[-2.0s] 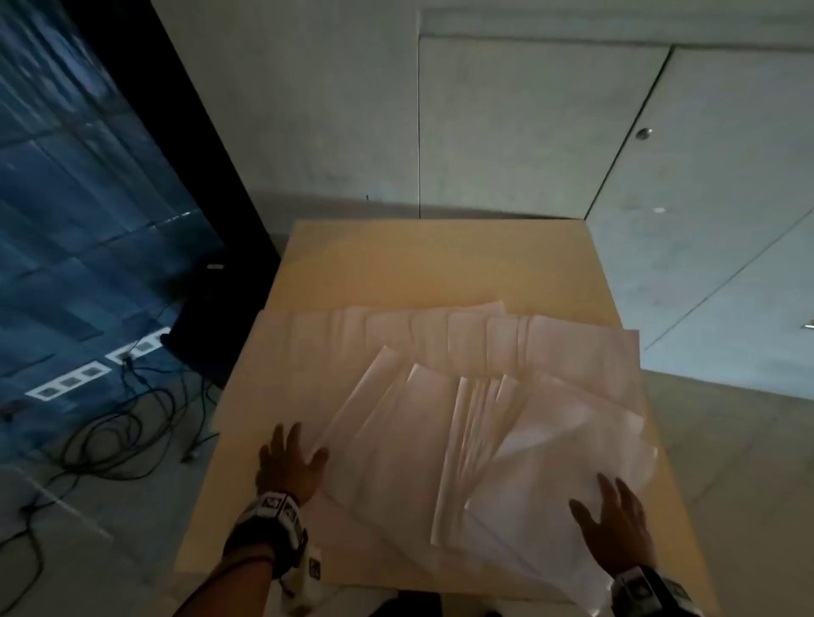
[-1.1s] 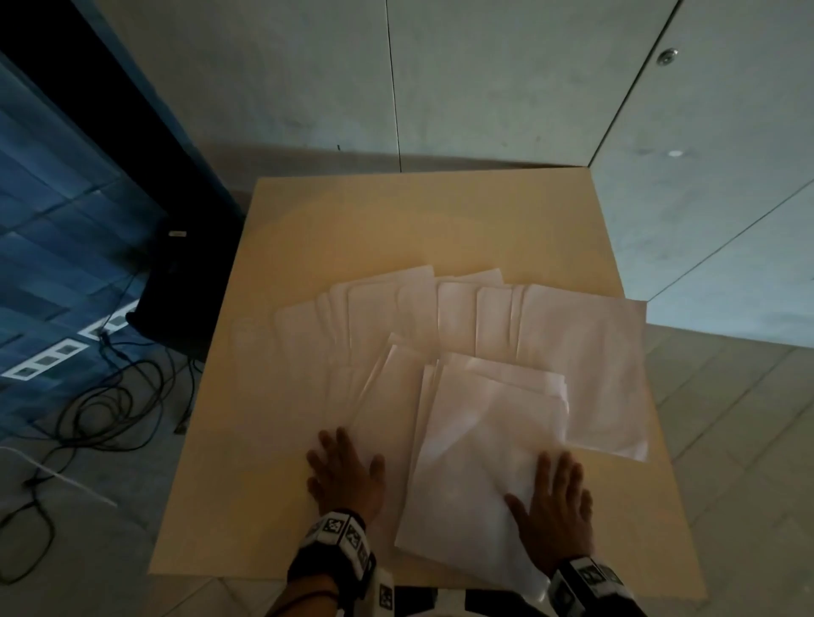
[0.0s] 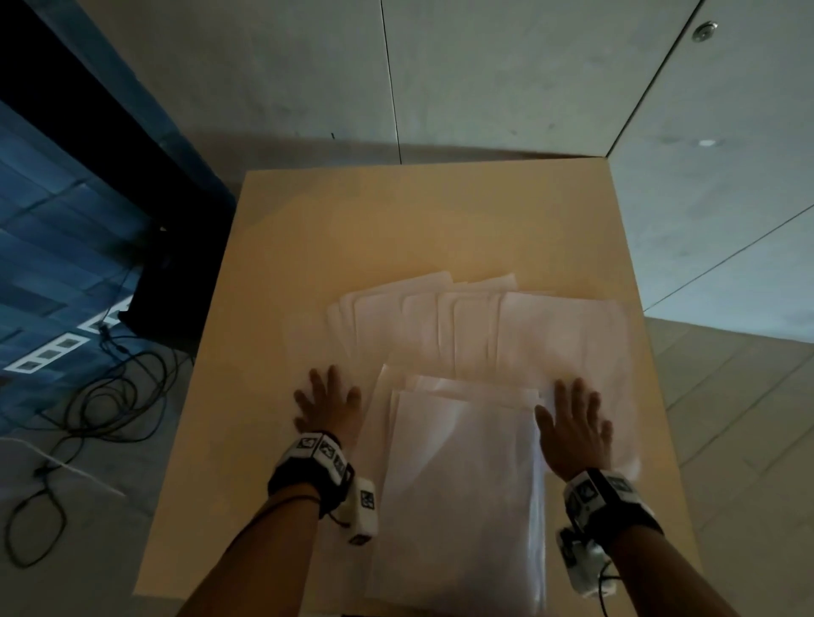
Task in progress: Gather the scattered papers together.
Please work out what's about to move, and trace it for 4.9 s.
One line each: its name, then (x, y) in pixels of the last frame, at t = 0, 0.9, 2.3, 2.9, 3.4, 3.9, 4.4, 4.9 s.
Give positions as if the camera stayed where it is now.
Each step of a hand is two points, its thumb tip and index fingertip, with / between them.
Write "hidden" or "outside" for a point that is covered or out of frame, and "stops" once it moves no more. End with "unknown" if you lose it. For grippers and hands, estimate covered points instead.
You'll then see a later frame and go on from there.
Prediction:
stack of white papers: (458, 420) (453, 426) (453, 454) (459, 452) (459, 447) (461, 441) (462, 438) (465, 445)
left hand: (356, 388)/(333, 369) (390, 384)/(348, 364) (395, 486)/(352, 459) (387, 494)/(353, 481) (409, 489)/(373, 472) (412, 425)/(379, 407) (410, 422)/(372, 404) (402, 465)/(372, 448)
right hand: (540, 407)/(562, 381) (516, 400)/(555, 381) (518, 486)/(537, 466) (531, 489)/(551, 470) (520, 483)/(530, 478) (504, 429)/(530, 405) (520, 418)/(547, 406) (532, 478)/(556, 460)

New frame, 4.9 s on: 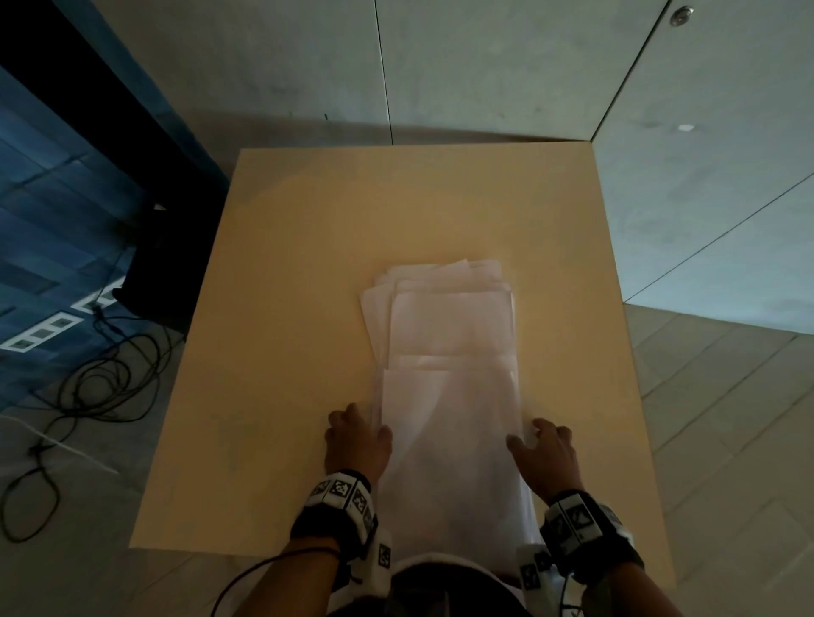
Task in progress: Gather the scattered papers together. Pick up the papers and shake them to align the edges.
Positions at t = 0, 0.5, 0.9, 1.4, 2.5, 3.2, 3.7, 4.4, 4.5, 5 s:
stack of white papers: (448, 410) (449, 418) (449, 419) (443, 417) (444, 409) (446, 402) (414, 264) (381, 157) (387, 181) (434, 136)
left hand: (387, 427)/(359, 413) (410, 460)/(375, 431) (398, 416)/(370, 400) (400, 422)/(374, 399) (408, 422)/(378, 400) (407, 415)/(376, 397) (384, 343)/(358, 303) (382, 271)/(370, 247) (384, 261)/(371, 262) (373, 241)/(343, 278)
right hand: (509, 438)/(533, 424) (496, 460)/(516, 442) (501, 404)/(527, 389) (477, 398)/(511, 387) (476, 395)/(506, 383) (472, 410)/(474, 383) (475, 331)/(469, 298) (519, 244)/(508, 216) (524, 239)/(521, 216) (509, 241)/(517, 213)

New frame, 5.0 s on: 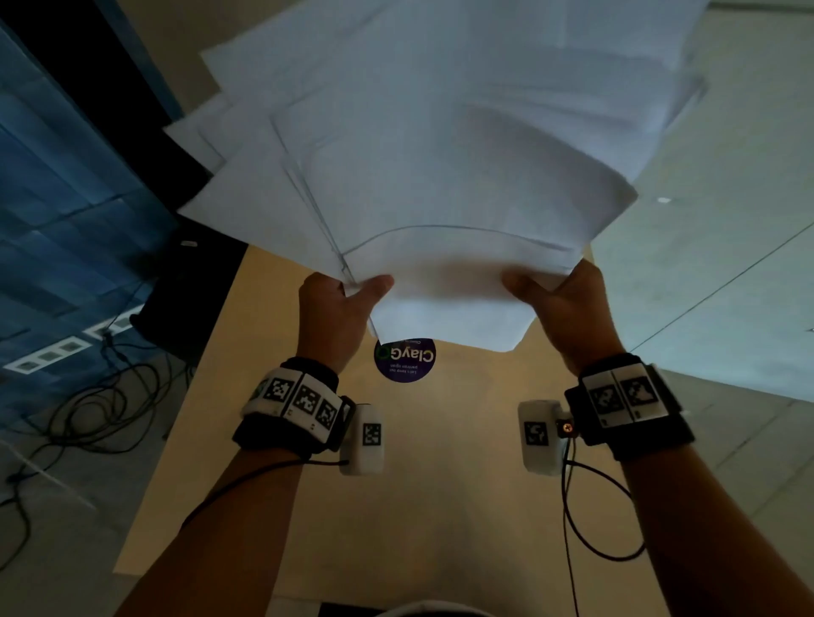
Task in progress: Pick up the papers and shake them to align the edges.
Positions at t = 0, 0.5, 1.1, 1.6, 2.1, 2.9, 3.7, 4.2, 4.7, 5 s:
stack of white papers: (445, 191) (453, 269) (452, 283) (455, 245) (455, 276) (450, 309) (446, 326) (450, 309) (459, 291) (445, 322)
left hand: (389, 273)/(358, 306) (394, 320)/(374, 336) (406, 342)/(345, 294) (386, 307)/(378, 290) (380, 324)/(378, 326) (394, 343)/(370, 335) (393, 334)/(371, 298) (392, 331)/(376, 303) (377, 315)/(373, 320) (385, 345)/(373, 327)
right hand: (506, 278)/(513, 254) (498, 322)/(506, 312) (502, 341)/(514, 303) (512, 308)/(512, 294) (514, 339)/(512, 341) (499, 342)/(507, 314) (496, 345)/(508, 331) (504, 336)/(511, 318) (516, 332)/(512, 335) (500, 363)/(505, 342)

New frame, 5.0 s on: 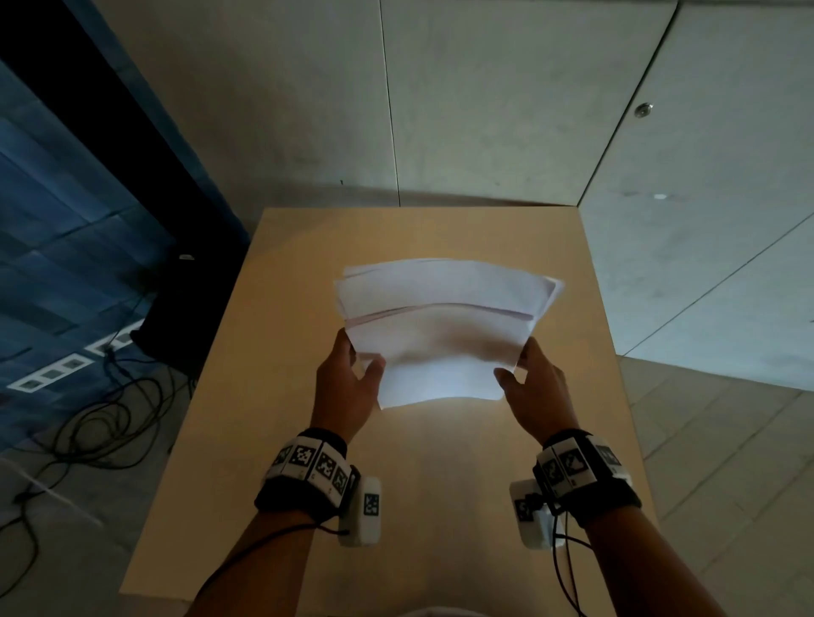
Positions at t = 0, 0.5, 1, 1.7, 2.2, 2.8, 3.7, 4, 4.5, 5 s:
stack of white papers: (443, 331) (446, 324) (447, 333) (450, 345) (446, 353) (444, 328) (437, 345) (438, 329) (437, 342) (436, 356)
left hand: (383, 357)/(371, 338) (383, 354)/(367, 329) (374, 349)/(370, 346) (382, 353)/(372, 336) (382, 357)/(367, 327) (374, 344)/(363, 321) (377, 361)/(362, 341) (363, 338)/(362, 332) (395, 332)/(355, 302) (348, 304)/(365, 315)
right hand: (500, 370)/(504, 349) (505, 360)/(506, 338) (506, 354)/(502, 346) (505, 363)/(507, 340) (502, 360)/(508, 337) (505, 346)/(503, 336) (496, 366)/(494, 353) (501, 348)/(497, 345) (510, 320)/(508, 305) (520, 300)/(509, 311)

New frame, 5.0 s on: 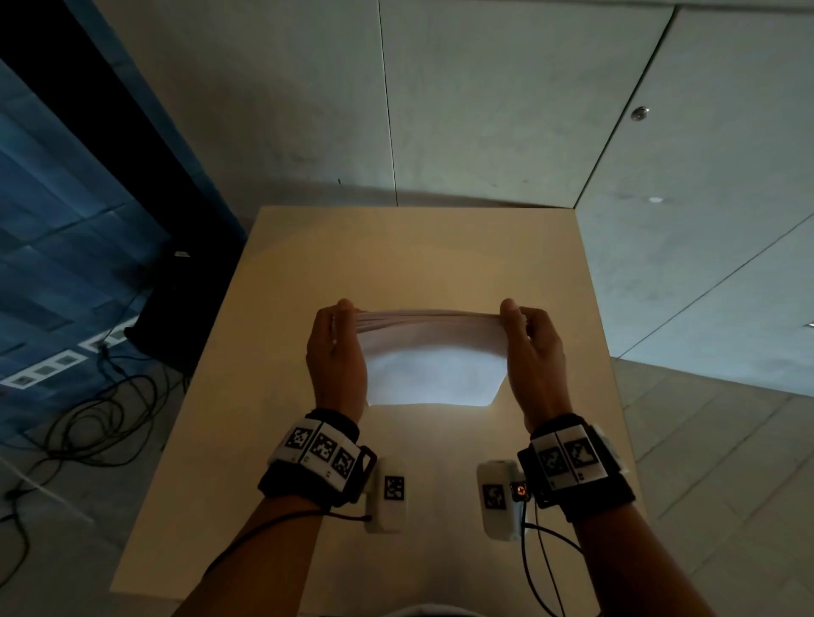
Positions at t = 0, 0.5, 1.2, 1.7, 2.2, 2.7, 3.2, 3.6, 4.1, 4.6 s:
stack of white papers: (430, 356) (430, 348) (435, 360) (440, 357) (450, 373) (447, 363) (447, 364) (428, 332) (432, 340) (429, 354)
left hand: (342, 303)/(359, 315) (372, 356)/(342, 314) (365, 363)/(363, 354) (362, 346)/(364, 337) (412, 324)/(426, 312) (358, 346)/(341, 307) (367, 370)/(365, 355) (361, 363)/(348, 360) (344, 355)/(339, 337) (336, 362)/(333, 350)
right hand: (514, 301)/(503, 312) (478, 349)/(502, 317) (498, 359)/(503, 349) (504, 368)/(530, 324) (484, 332)/(487, 339) (504, 338)/(501, 331) (511, 344)/(506, 333) (494, 347)/(503, 335) (506, 374)/(505, 388) (511, 370)/(509, 372)

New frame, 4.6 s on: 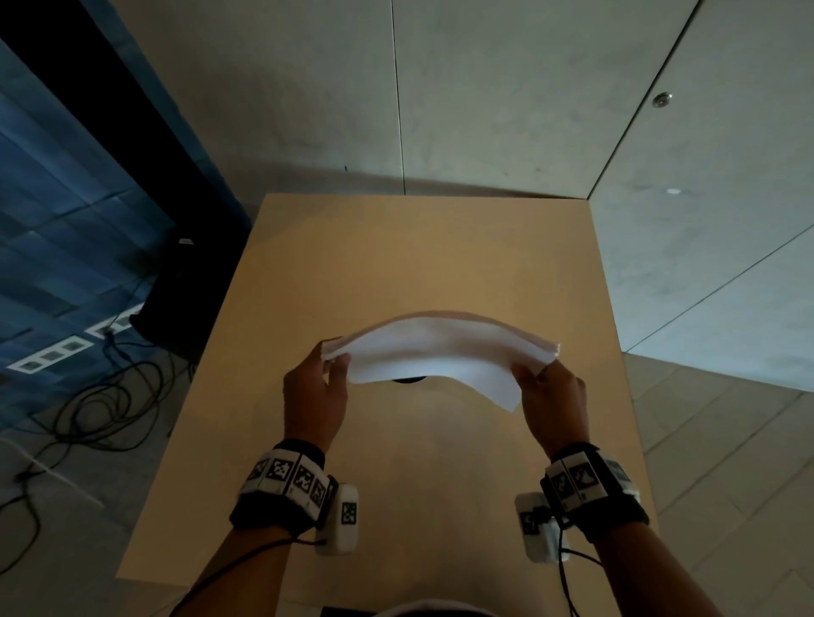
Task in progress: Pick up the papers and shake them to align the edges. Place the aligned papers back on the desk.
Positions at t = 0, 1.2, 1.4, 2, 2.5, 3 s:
stack of white papers: (439, 349) (433, 388) (436, 394) (439, 340) (431, 360) (414, 360)
left hand: (343, 355)/(340, 343) (391, 323)/(410, 311) (377, 340)/(384, 321) (364, 348)/(360, 328) (362, 377)/(361, 357) (355, 335)/(356, 321)
right hand: (522, 367)/(520, 368) (471, 349)/(463, 355) (488, 355)/(485, 365) (512, 344)/(503, 342) (492, 377)/(486, 360) (461, 367)/(466, 354)

